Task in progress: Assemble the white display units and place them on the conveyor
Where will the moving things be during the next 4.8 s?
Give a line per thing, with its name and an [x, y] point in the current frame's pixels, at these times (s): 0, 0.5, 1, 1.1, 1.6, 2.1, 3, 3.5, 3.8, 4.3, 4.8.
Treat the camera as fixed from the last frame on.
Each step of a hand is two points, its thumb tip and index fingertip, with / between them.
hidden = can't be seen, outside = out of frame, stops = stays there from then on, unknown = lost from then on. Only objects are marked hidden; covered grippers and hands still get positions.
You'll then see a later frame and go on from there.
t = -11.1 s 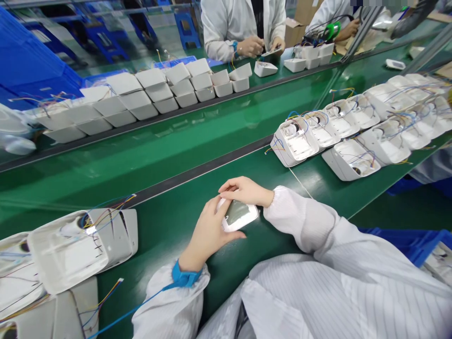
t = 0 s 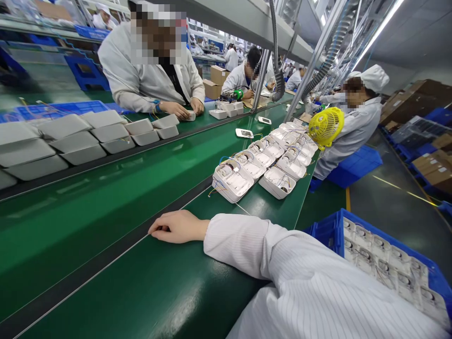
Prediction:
white back housing with wires: hidden hidden hidden hidden hidden hidden [178, 279] [184, 291] [185, 294] [174, 301] [184, 288]
right hand: [151, 237]/[150, 236] [151, 232]/[149, 232] [153, 228]/[149, 228] [152, 230]/[149, 230] [281, 136]/[279, 136] unknown

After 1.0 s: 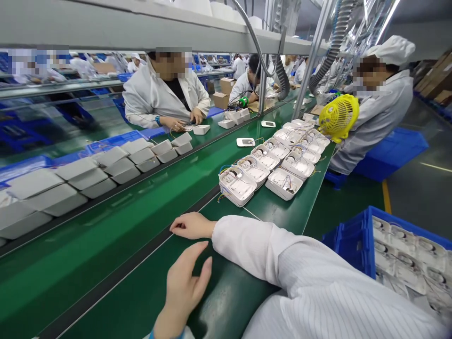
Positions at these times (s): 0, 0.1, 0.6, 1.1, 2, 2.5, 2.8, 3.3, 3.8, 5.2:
white back housing with wires: hidden hidden hidden hidden [187, 274] [192, 286] [192, 289] [182, 294] [193, 283] [195, 287]
white display panel with circuit board: [246, 142] [246, 142] [246, 142] [246, 142] [246, 142] [246, 142] [246, 142] [246, 142] [246, 142] [200, 172]
left hand: [206, 264]/[206, 252] [187, 253]/[187, 245] [184, 256]/[179, 247] [181, 256]/[173, 246] [172, 276]/[173, 261] [188, 280]/[187, 260] [193, 282]/[193, 263] [183, 280]/[177, 260] [187, 275]/[186, 259] [175, 272]/[179, 262]
right hand: [173, 231]/[171, 231] [172, 232]/[171, 232] [280, 137]/[279, 137] unknown

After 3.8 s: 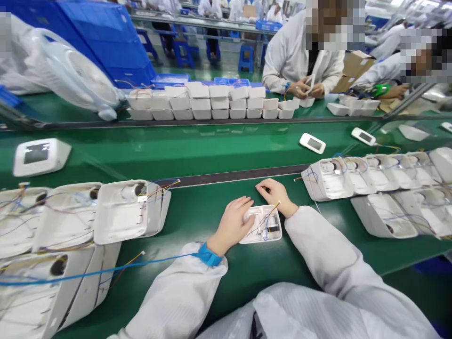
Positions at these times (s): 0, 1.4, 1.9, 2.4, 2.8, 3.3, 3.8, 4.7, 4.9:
white display panel with circuit board: [312, 143] [297, 145] [258, 146] [235, 189] [234, 202] [234, 209] [234, 210] [242, 214] [244, 213]
left hand: [253, 215]/[255, 203] [248, 206]/[250, 201] [233, 191]/[233, 179] [237, 212]/[238, 189] [221, 208]/[238, 194] [234, 217]/[244, 203] [234, 220]/[248, 207] [248, 225]/[253, 211] [245, 225]/[249, 213]
right hand: [258, 187]/[256, 190] [282, 150]/[287, 148] [271, 150]/[266, 140] [285, 206]/[295, 217] [258, 210]/[254, 209] [253, 208]/[252, 205] [255, 205]/[256, 207] [254, 209]/[254, 217] [254, 207]/[256, 207]

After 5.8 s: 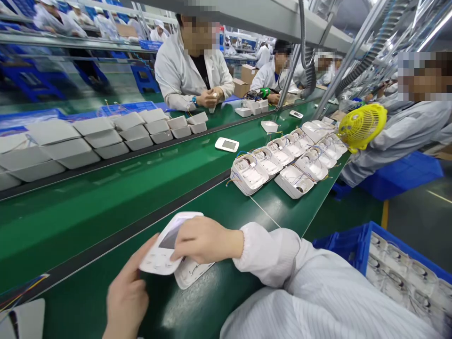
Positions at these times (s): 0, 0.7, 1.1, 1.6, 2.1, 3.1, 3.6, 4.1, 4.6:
white back housing with wires: [194, 269] [196, 264] [196, 259] [196, 259] [198, 259] [201, 256] [215, 251] [205, 257] [179, 245]
white display panel with circuit board: [169, 243] [154, 255] [151, 258] [159, 253] [164, 250] [172, 251] [194, 252] [200, 251] [184, 257]
left hand: [155, 267]/[160, 236] [170, 276]/[171, 242] [165, 281]/[172, 243] [169, 275]/[173, 241] [173, 271]/[175, 238] [189, 270]/[170, 235] [199, 272]/[194, 234] [212, 270]/[195, 234] [175, 253]/[179, 241]
right hand: [175, 253]/[174, 257] [189, 248]/[189, 248] [178, 250]/[183, 246] [181, 247]/[184, 249] [182, 249]/[186, 248] [193, 244]/[193, 247] [201, 239]/[195, 245] [180, 231]/[178, 224] [180, 238]/[179, 224]

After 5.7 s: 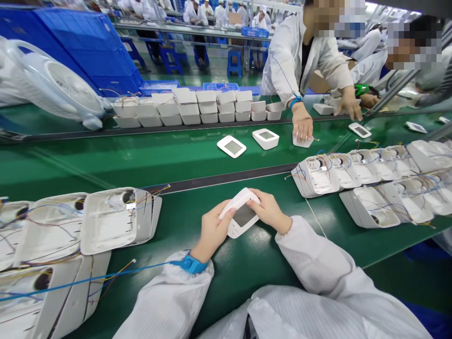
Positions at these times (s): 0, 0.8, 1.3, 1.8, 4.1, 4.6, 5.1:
white back housing with wires: [237, 203] [202, 215] [172, 172] [135, 154] stops
white display panel with circuit board: [242, 215] [200, 223] [167, 168] [131, 152] stops
white display panel with circuit board: [232, 146] [232, 146] [232, 146] [208, 151] [226, 202] [222, 206] [228, 211]
white back housing with wires: hidden hidden hidden hidden [392, 141] [258, 219] [255, 224]
left hand: [233, 208]/[235, 202] [236, 211]/[227, 197] [225, 211]/[222, 196] [221, 200]/[222, 194] [219, 201]/[230, 195] [227, 211]/[232, 195] [237, 219]/[239, 199]
right hand: [246, 199]/[245, 190] [238, 215]/[234, 203] [209, 163]/[210, 172] [214, 164]/[211, 159] [397, 168]/[398, 163] [280, 220]/[274, 215] [246, 209]/[245, 207]

